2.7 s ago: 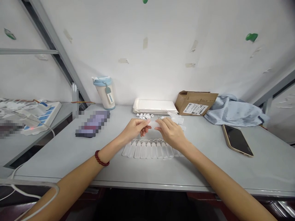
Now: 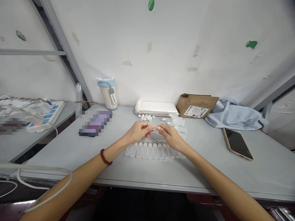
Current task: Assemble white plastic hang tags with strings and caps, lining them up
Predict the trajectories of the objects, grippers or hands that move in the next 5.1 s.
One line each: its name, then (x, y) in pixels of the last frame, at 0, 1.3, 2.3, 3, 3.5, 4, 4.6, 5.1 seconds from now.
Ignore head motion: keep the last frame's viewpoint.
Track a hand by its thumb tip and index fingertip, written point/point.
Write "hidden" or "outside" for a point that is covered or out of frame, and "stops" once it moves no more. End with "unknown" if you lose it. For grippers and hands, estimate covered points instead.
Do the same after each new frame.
translucent white plastic tag: (156, 129) (174, 121) hidden hidden hidden hidden hidden hidden
translucent white plastic tag: hidden (129, 136) (155, 127) stops
left hand: (157, 127)/(151, 134) (138, 122)/(135, 119) (145, 123)/(144, 122) (148, 123)/(147, 122) (151, 124)/(151, 123) stops
right hand: (157, 126)/(156, 134) (175, 123)/(176, 124) (157, 130)/(155, 127) (157, 130)/(155, 127) (157, 130)/(155, 128) stops

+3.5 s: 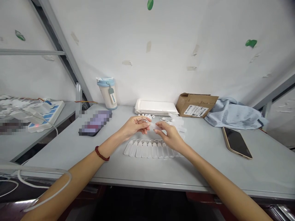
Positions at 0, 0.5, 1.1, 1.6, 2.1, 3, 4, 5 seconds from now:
translucent white plastic tag: (153, 126) (153, 128) (153, 128) (154, 127) (155, 129) (156, 125) (155, 127) (146, 134)
small white plastic cap: hidden hidden hidden hidden hidden (142, 119) (149, 124) (145, 128)
left hand: (151, 124)/(151, 122) (151, 125)/(152, 123) (150, 125)/(152, 124) (152, 126)/(153, 123) (153, 129)/(156, 126) (141, 123)/(144, 121) (148, 123)/(146, 122) (145, 118)/(147, 116)
right hand: (156, 130)/(155, 128) (155, 131)/(154, 129) (156, 130)/(155, 129) (156, 130)/(155, 130) (156, 131)/(153, 130) (158, 128)/(154, 123) (155, 129)/(153, 125) (149, 136)/(144, 132)

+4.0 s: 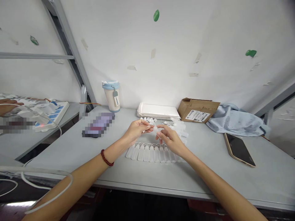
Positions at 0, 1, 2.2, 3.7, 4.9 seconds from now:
translucent white plastic tag: (157, 130) (148, 137) (156, 129) (159, 131) (162, 129)
left hand: (151, 126)/(148, 125) (148, 121)/(150, 119) (155, 123)/(154, 130) (159, 127)/(158, 132) (158, 124)/(153, 137)
right hand: (157, 132)/(155, 128) (151, 139)/(147, 135) (158, 132)/(156, 127) (161, 130)/(155, 130) (160, 132)/(160, 127)

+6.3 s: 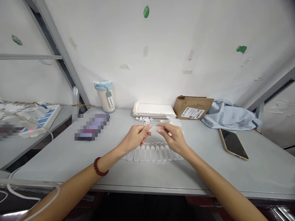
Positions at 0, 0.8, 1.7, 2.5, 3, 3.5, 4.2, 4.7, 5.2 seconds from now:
translucent white plastic tag: (155, 129) (156, 131) (172, 120) hidden hidden hidden hidden hidden hidden
translucent white plastic tag: hidden hidden (179, 152) (179, 152) (180, 145) (159, 130) (157, 134) stops
small white plastic cap: hidden hidden hidden (141, 126) (141, 125) (151, 130) (152, 133) stops
left hand: (152, 125)/(145, 138) (153, 131)/(149, 136) (142, 126)/(148, 126) (142, 128)/(145, 127) (144, 129)/(143, 127) (153, 132)/(153, 128) (154, 133)/(151, 135) (154, 131)/(152, 132) (155, 134)/(153, 138)
right hand: (158, 129)/(156, 129) (157, 128)/(166, 135) (173, 121)/(169, 118) (178, 152)/(187, 155) (177, 147)/(182, 145) (159, 134)/(163, 132) (157, 133)/(157, 132) stops

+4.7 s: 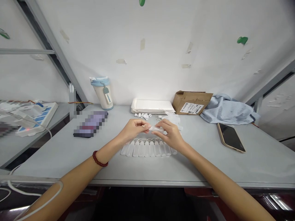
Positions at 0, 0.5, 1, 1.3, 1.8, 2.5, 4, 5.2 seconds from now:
translucent white plastic tag: (156, 129) (156, 129) (156, 129) (155, 129) (156, 129) (156, 130) (171, 117) hidden
left hand: (153, 127)/(151, 128) (154, 130)/(152, 133) (154, 126)/(150, 136) (154, 131)/(154, 133) (153, 127)/(153, 131) (155, 131)/(153, 136) (135, 119)/(140, 117) (135, 119)/(139, 119)
right hand: (153, 132)/(155, 129) (155, 131)/(155, 128) (154, 131)/(153, 128) (154, 131)/(153, 131) (154, 129)/(153, 130) (155, 127)/(156, 135) (170, 118)/(168, 113) unknown

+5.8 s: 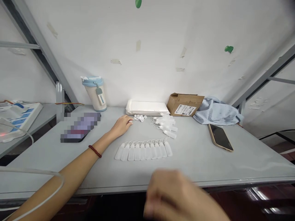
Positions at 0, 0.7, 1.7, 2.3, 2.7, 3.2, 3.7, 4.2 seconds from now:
translucent white plastic tag: (168, 149) (169, 147) (146, 125) (148, 127) stops
small white plastic cap: hidden (132, 121) (141, 123) (143, 126) (143, 126) (144, 127) (142, 126) (143, 128)
left hand: (132, 122)/(134, 121) (134, 123)/(133, 122) (143, 123)/(143, 124) (146, 128)/(146, 127) (146, 126)/(143, 133) (146, 127)/(144, 134) (144, 124)/(144, 130) (147, 128)/(144, 133)
right hand: (152, 184)/(149, 184) (172, 146)/(175, 150) (149, 124)/(149, 130) (150, 122)/(148, 126) (150, 121)/(149, 126) (151, 120)/(149, 126) (149, 125)/(148, 126) (149, 123)/(152, 131)

